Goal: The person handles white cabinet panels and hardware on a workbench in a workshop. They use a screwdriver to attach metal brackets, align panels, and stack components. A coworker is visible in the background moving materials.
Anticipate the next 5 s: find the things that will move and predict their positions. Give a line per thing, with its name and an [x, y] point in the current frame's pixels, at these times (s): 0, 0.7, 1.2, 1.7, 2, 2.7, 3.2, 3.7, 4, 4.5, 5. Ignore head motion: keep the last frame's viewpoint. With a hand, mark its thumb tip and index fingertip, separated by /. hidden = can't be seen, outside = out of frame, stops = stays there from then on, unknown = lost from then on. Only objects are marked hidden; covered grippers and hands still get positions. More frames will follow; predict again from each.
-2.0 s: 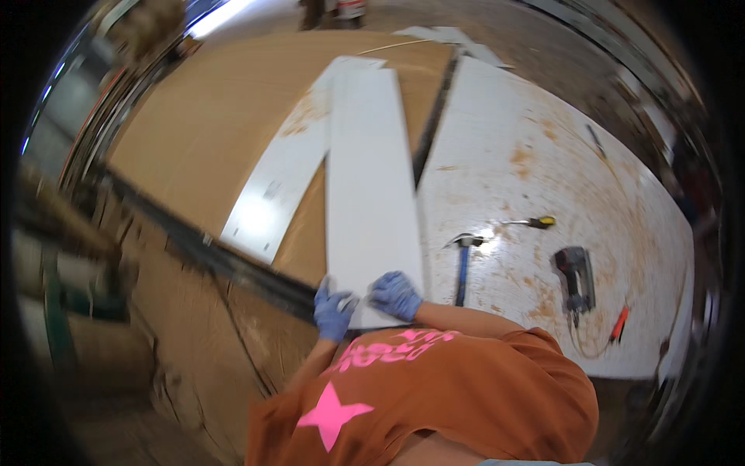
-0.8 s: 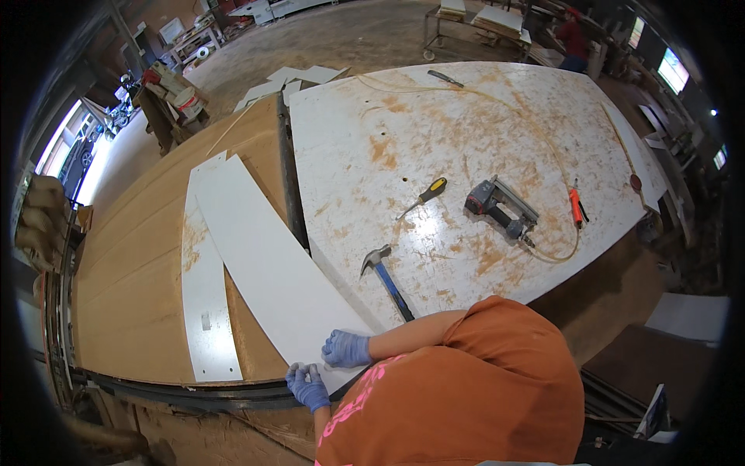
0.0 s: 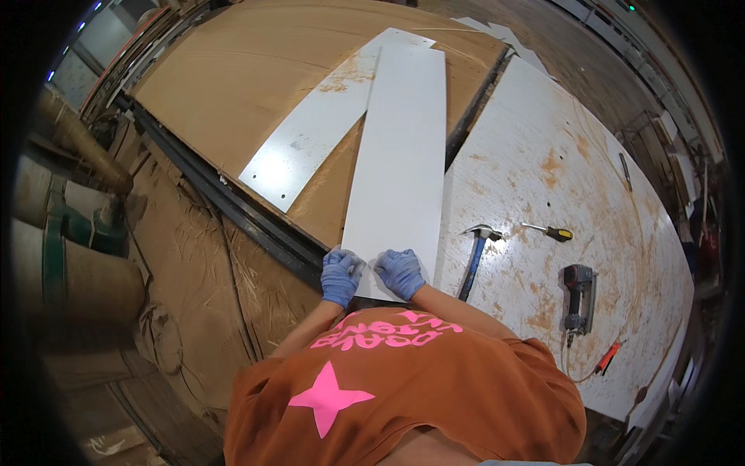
right hand: [378, 267]/[383, 265] [383, 266]/[386, 264] [385, 270]/[391, 269] [383, 273]/[387, 270] [382, 275]/[388, 266] [385, 282]/[390, 278] [385, 273]/[389, 270] [385, 266]/[388, 264] [386, 278]/[390, 275] [382, 267]/[387, 263] [392, 260]/[396, 257]

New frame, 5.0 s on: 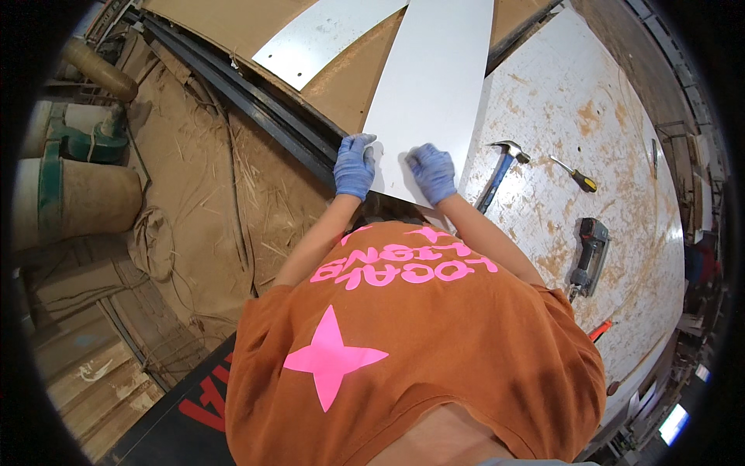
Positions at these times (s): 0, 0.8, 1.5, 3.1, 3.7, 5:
left hand: [369, 149]/[372, 139] [366, 146]/[358, 130] [364, 147]/[355, 132] [368, 153]/[358, 136] [370, 151]/[359, 134] [380, 159]/[370, 142]
right hand: [409, 158]/[414, 157] [383, 161]/[385, 159] [380, 162]/[387, 162] [378, 156]/[385, 154] [383, 157]/[390, 155] [394, 166]/[397, 165]

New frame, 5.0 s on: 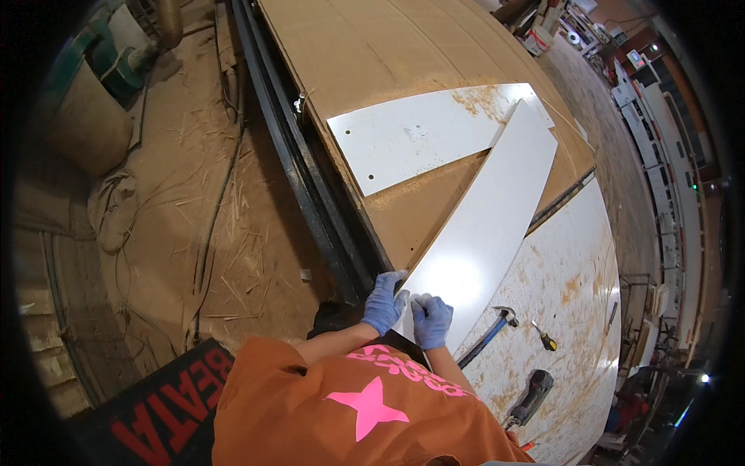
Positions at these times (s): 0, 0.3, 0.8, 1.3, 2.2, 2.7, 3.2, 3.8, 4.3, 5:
plain white panel: [487, 231] [486, 220] [487, 216] [489, 221] [507, 279] [495, 339] [507, 363] [499, 376] stops
left hand: [406, 293]/[403, 274] [406, 295]/[403, 276] [406, 297]/[403, 279] [406, 296]/[402, 277] [453, 361]/[451, 349] [476, 368]/[471, 366] [447, 299]/[457, 277] [445, 283]/[464, 266] stops
right hand: [414, 303]/[418, 303] [414, 303]/[419, 303] [413, 305]/[418, 305] [416, 306]/[422, 305] [505, 370]/[502, 370] [538, 414]/[542, 414] [477, 297]/[485, 292] [474, 278]/[476, 281] [466, 286]/[468, 288] [466, 285]/[469, 287]

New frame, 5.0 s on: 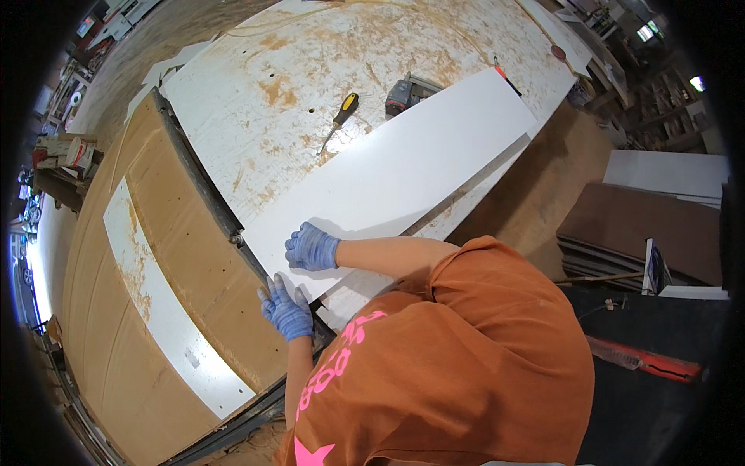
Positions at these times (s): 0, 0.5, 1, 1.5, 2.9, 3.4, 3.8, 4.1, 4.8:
plain white panel: [398, 175] [396, 175] [396, 177] [395, 178] [387, 185] [395, 178] [393, 180] [373, 204] [339, 227]
white panel with drilled holes: [157, 309] [157, 309] [157, 309] [157, 309] [157, 309] [157, 309] [157, 309] [157, 309] [177, 315]
left hand: [298, 290]/[276, 275] [298, 290]/[277, 276] [298, 289]/[277, 276] [298, 288]/[276, 275] [303, 284]/[280, 271] [301, 286]/[278, 273] [300, 286]/[277, 273] [286, 299]/[266, 293] [221, 397]/[212, 405]
right hand: [294, 267]/[297, 259] [294, 267]/[297, 259] [293, 266]/[296, 258] [293, 269]/[295, 260] [298, 257]/[302, 253] [290, 257]/[293, 248] [305, 273]/[309, 263] [305, 250]/[293, 232] [299, 332]/[285, 318]

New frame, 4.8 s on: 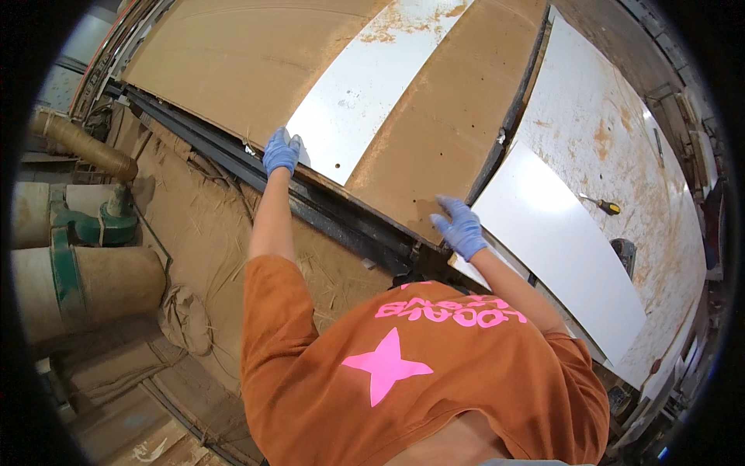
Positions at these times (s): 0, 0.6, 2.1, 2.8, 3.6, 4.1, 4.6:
plain white panel: [559, 239] [574, 267] [624, 181] stops
left hand: [295, 138]/[277, 130] [296, 133]/[274, 130] [305, 140]/[279, 136] [288, 135]/[280, 139] [361, 179]/[333, 159] [362, 178]/[332, 161] [360, 175]/[325, 160]
right hand: [436, 218]/[442, 200] [575, 300]/[574, 307] [556, 133]/[550, 127] [293, 126]/[297, 121] [302, 106]/[311, 100] [314, 106]/[316, 95] [393, 117]/[396, 114]

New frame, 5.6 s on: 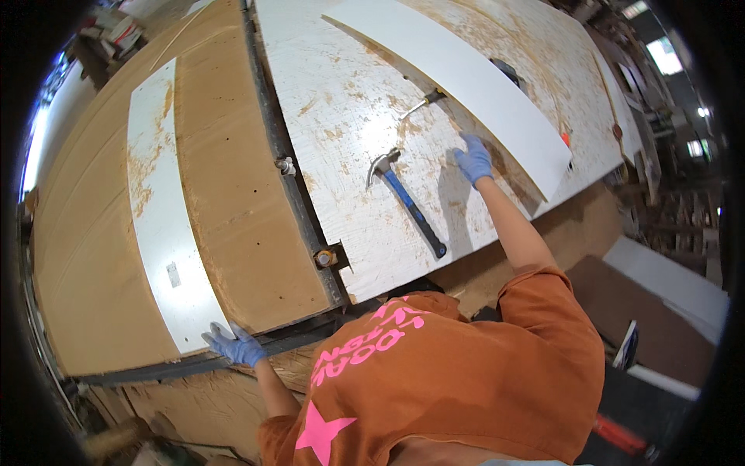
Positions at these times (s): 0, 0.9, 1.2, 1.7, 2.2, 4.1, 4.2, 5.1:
white panel with drilled holes: [158, 216] [167, 240] [166, 245] [169, 244] [158, 240] [221, 232] stops
yellow and black screwdriver: [426, 101] [249, 263] [248, 251] [241, 249] [230, 269] hidden hidden hidden
left hand: [230, 322]/[212, 325] [227, 327]/[220, 329] [223, 337]/[226, 326] [220, 339]/[228, 329] [207, 335]/[214, 330] [270, 287]/[247, 280] [269, 280]/[245, 274] [273, 276]/[249, 269]
right hand: [455, 146]/[460, 132] [255, 245]/[254, 250] [263, 247]/[253, 233] [255, 244]/[247, 235] [238, 271]/[234, 266] [316, 259]/[314, 249] stops

